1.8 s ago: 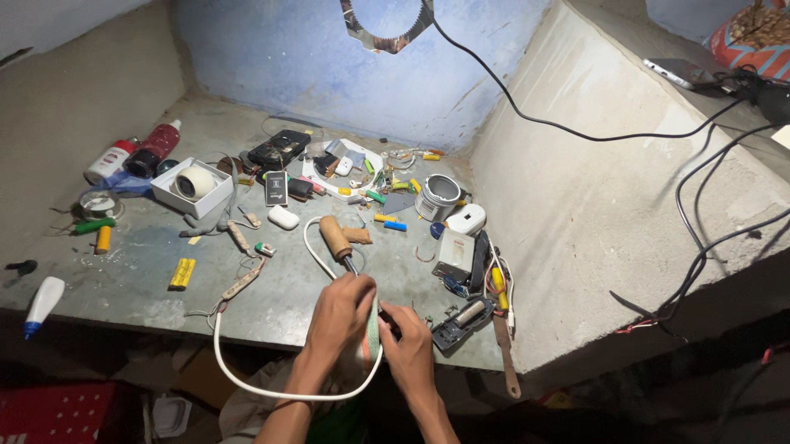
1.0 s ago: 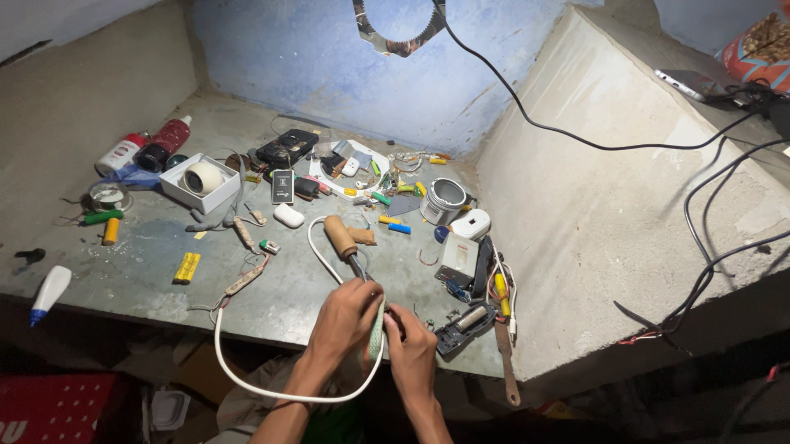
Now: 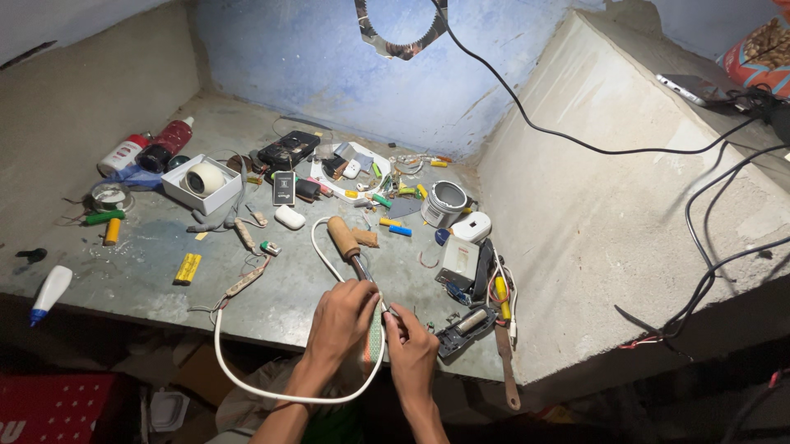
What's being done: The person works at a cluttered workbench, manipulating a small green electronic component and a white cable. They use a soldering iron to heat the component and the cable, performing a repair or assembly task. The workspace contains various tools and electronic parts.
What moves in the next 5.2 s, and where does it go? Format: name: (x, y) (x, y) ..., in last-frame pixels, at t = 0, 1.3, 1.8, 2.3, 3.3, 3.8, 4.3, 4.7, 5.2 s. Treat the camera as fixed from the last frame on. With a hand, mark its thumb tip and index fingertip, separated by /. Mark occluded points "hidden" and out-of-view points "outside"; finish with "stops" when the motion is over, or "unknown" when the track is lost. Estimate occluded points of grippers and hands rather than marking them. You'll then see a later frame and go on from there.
left hand: (376, 297)/(371, 292) (376, 299)/(371, 294) (377, 300)/(371, 295) (380, 313)/(377, 304) (379, 303)/(372, 299) (380, 308)/(374, 303) (379, 302)/(373, 295) (378, 299)/(374, 295) (382, 311)/(379, 305)

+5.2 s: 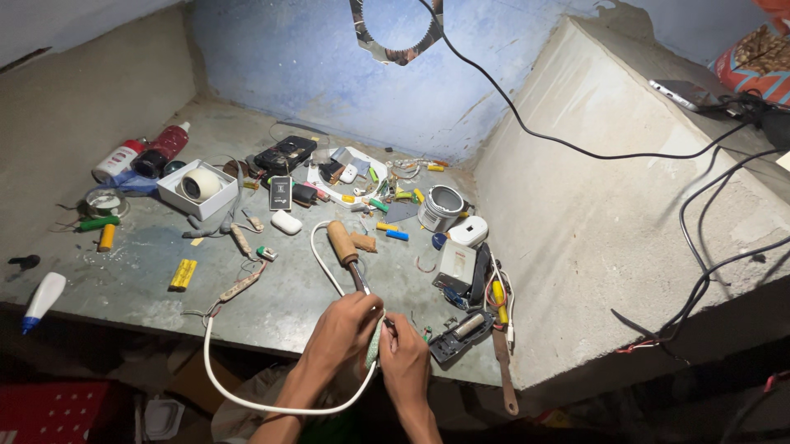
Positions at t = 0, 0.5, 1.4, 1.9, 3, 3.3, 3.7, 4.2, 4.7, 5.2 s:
left hand: (378, 315)/(376, 308) (376, 308)/(370, 302) (371, 302)/(367, 298) (372, 311)/(368, 306) (375, 310)/(371, 306) (371, 305)/(365, 294) (375, 317)/(373, 309) (373, 310)/(369, 303) (375, 311)/(369, 306) (378, 321)/(374, 313)

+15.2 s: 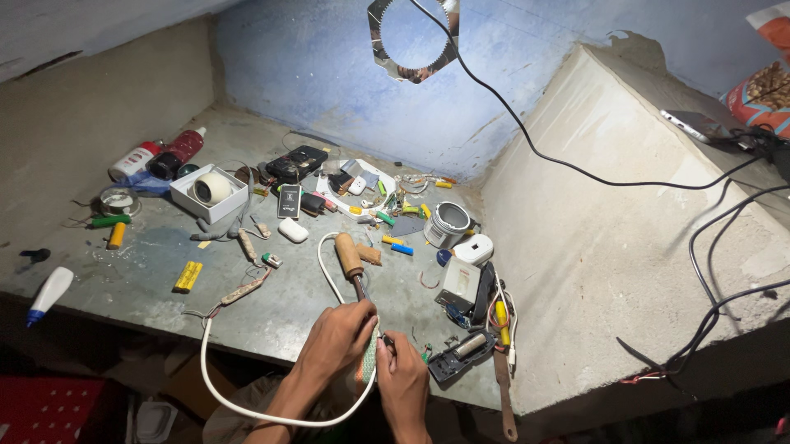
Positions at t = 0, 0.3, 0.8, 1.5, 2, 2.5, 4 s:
left hand: (374, 320)/(368, 316) (375, 319)/(369, 314) (375, 320)/(369, 315) (383, 336)/(374, 326) (377, 323)/(371, 317) (376, 310)/(371, 308) (380, 326)/(376, 315)

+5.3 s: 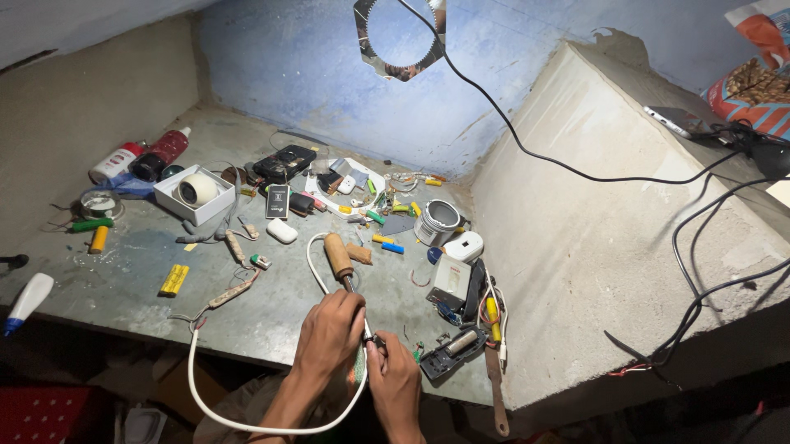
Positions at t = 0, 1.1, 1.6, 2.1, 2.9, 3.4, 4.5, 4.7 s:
left hand: (362, 312)/(359, 304) (358, 310)/(355, 299) (358, 329)/(362, 313) (357, 331)/(362, 319) (358, 319)/(361, 307) (354, 314)/(356, 301) (363, 325)/(366, 313) (361, 328)/(365, 314)

